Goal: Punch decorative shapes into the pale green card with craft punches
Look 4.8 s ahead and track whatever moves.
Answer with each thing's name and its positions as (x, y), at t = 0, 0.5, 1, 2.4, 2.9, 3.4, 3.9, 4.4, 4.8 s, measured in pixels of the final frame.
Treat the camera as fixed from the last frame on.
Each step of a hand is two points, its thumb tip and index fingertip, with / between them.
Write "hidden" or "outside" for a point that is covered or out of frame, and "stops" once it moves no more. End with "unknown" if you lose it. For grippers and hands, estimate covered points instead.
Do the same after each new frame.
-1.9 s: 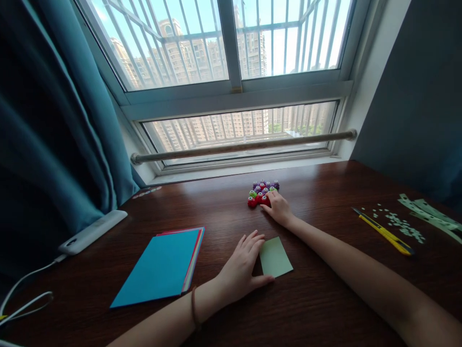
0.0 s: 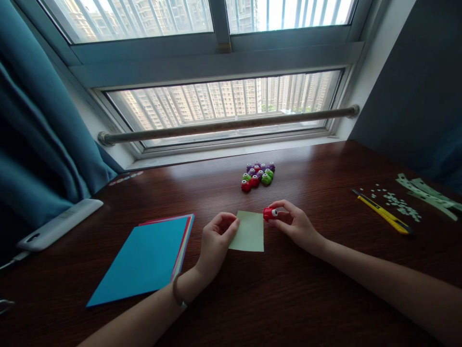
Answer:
pale green card: (249, 231) (249, 233) (249, 232) (261, 245) (260, 244) (271, 252) stops
red craft punch: (270, 214) (269, 214) (268, 218) (268, 226) (267, 226) (266, 226) (265, 228) (262, 226) (262, 224)
left hand: (240, 221)/(236, 222) (240, 222)/(237, 224) (240, 221)/(236, 223) (250, 235)/(246, 243) (252, 237)/(246, 233) (248, 232)/(249, 222) (262, 233)/(270, 223) (262, 231)/(264, 227) (263, 232)/(263, 232)
right hand: (271, 220)/(271, 210) (270, 222)/(271, 211) (270, 226)/(270, 215) (269, 229)/(265, 223) (269, 231)/(265, 224) (276, 222)/(268, 211) (276, 231)/(267, 231) (276, 238)/(266, 231) (277, 237)/(269, 232)

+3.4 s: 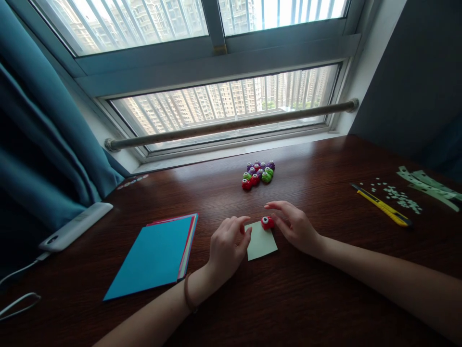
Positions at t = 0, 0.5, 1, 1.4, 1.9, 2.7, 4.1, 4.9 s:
pale green card: (261, 241) (261, 241) (261, 241) (261, 241) (261, 241) (261, 241) (268, 248) (263, 253)
red craft punch: (267, 223) (273, 227) (270, 224) (270, 223) (270, 222) (270, 221) (274, 213) (329, 164)
left hand: (249, 229)/(249, 219) (262, 229)/(269, 219) (263, 227)/(264, 224) (264, 228)/(263, 228) (262, 228)/(263, 227) (269, 226)/(265, 220) (274, 233)/(264, 225) (265, 226)/(267, 228)
right hand: (275, 219)/(267, 208) (275, 227)/(267, 227) (276, 233)/(266, 227) (277, 233)/(269, 229) (277, 234)/(271, 234) (273, 223)/(266, 219) (277, 212)/(270, 206) (330, 164)/(333, 162)

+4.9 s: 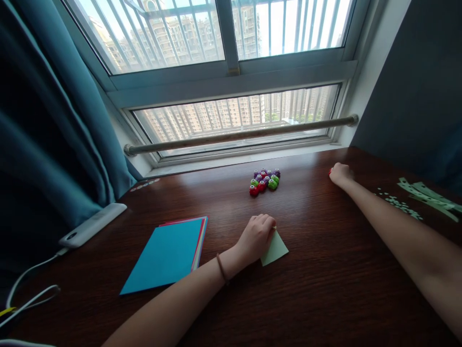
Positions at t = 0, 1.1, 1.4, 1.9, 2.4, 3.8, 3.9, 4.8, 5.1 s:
pale green card: (274, 249) (275, 248) (275, 248) (273, 242) (272, 241) (271, 242) (271, 242) (277, 240) (279, 244)
green craft punch: (272, 184) (275, 205) (279, 223) (281, 219) (281, 218) (281, 221) (280, 223) (281, 226) (280, 227)
left hand: (273, 229)/(274, 230) (273, 228)/(275, 228) (275, 227)/(275, 228) (273, 222)/(273, 222) (275, 222)/(273, 222) (276, 222)/(273, 221) (276, 222)/(273, 221) (275, 250)/(266, 230) (276, 254)/(270, 232)
right hand: (333, 173)/(336, 171) (277, 206)/(274, 200) (285, 228)/(280, 220) (286, 226)/(283, 216) (285, 226)/(284, 217) (285, 229)/(281, 219) (286, 229)/(280, 219) (287, 231)/(280, 221) (286, 231)/(278, 222)

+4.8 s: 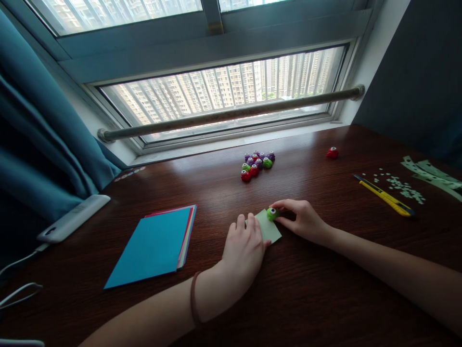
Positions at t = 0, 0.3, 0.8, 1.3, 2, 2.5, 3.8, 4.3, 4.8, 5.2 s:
pale green card: (268, 228) (270, 233) (273, 238) stops
green craft punch: (272, 214) (270, 215) (272, 216) hidden hidden (272, 217) (326, 154) stops
left hand: (266, 239)/(257, 219) (267, 243)/(261, 220) (269, 232)/(268, 208) (267, 226)/(277, 209) (266, 230)/(276, 210) (268, 226)/(273, 202) (267, 230)/(277, 212) stops
right hand: (279, 218)/(271, 209) (277, 219)/(269, 210) (276, 219)/(268, 206) (275, 224)/(269, 213) (280, 223)/(268, 216) (278, 219)/(268, 211) (324, 156)/(326, 152) (272, 217)/(271, 212) (284, 199)/(287, 200) (373, 171)/(374, 170)

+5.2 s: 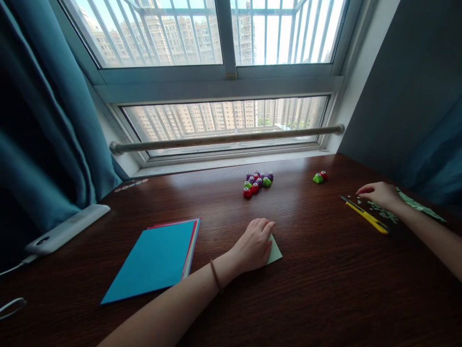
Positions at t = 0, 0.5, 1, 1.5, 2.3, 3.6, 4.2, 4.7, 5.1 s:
pale green card: (274, 251) (274, 251) (274, 251) (274, 251) (274, 251) (274, 251) (266, 246) (263, 232) (259, 223)
red craft punch: (248, 193) (248, 193) (248, 193) (248, 193) (248, 193) (247, 192) (252, 187) (273, 212) (274, 212)
left hand: (270, 243)/(278, 228) (270, 243)/(278, 228) (270, 243)/(278, 227) (269, 244)/(278, 227) (269, 244)/(277, 227) (270, 242)/(278, 227) (268, 237)/(255, 227) (267, 223)/(261, 225) (260, 215)/(256, 217)
right hand: (357, 193)/(357, 193) (261, 198)/(255, 191) (253, 182)/(254, 178) (265, 175)/(268, 174) (249, 188)/(252, 175) (246, 198)/(243, 190) (251, 191)/(249, 181) (274, 218)/(273, 210) (273, 218)/(274, 209)

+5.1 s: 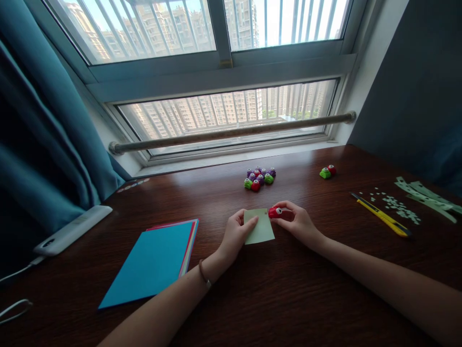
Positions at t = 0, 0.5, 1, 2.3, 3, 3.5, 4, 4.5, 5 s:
pale green card: (259, 226) (259, 226) (257, 225) (260, 229) (260, 233) (260, 235) (272, 242) stops
red craft punch: (275, 213) (275, 214) (273, 215) (271, 220) (270, 226) (270, 227) (273, 228) hidden hidden
left hand: (259, 217)/(256, 219) (258, 217)/(255, 219) (258, 218)/(255, 219) (261, 220)/(256, 223) (257, 223)/(251, 230) (259, 226)/(252, 220) (267, 240)/(272, 224) (268, 245)/(272, 226) (269, 241)/(272, 226)
right hand: (274, 220)/(275, 210) (273, 222)/(273, 211) (274, 223)/(271, 213) (272, 227)/(268, 217) (270, 231)/(267, 223) (270, 231)/(267, 225) (276, 226)/(266, 218) (274, 231)/(267, 225) (275, 229)/(267, 224)

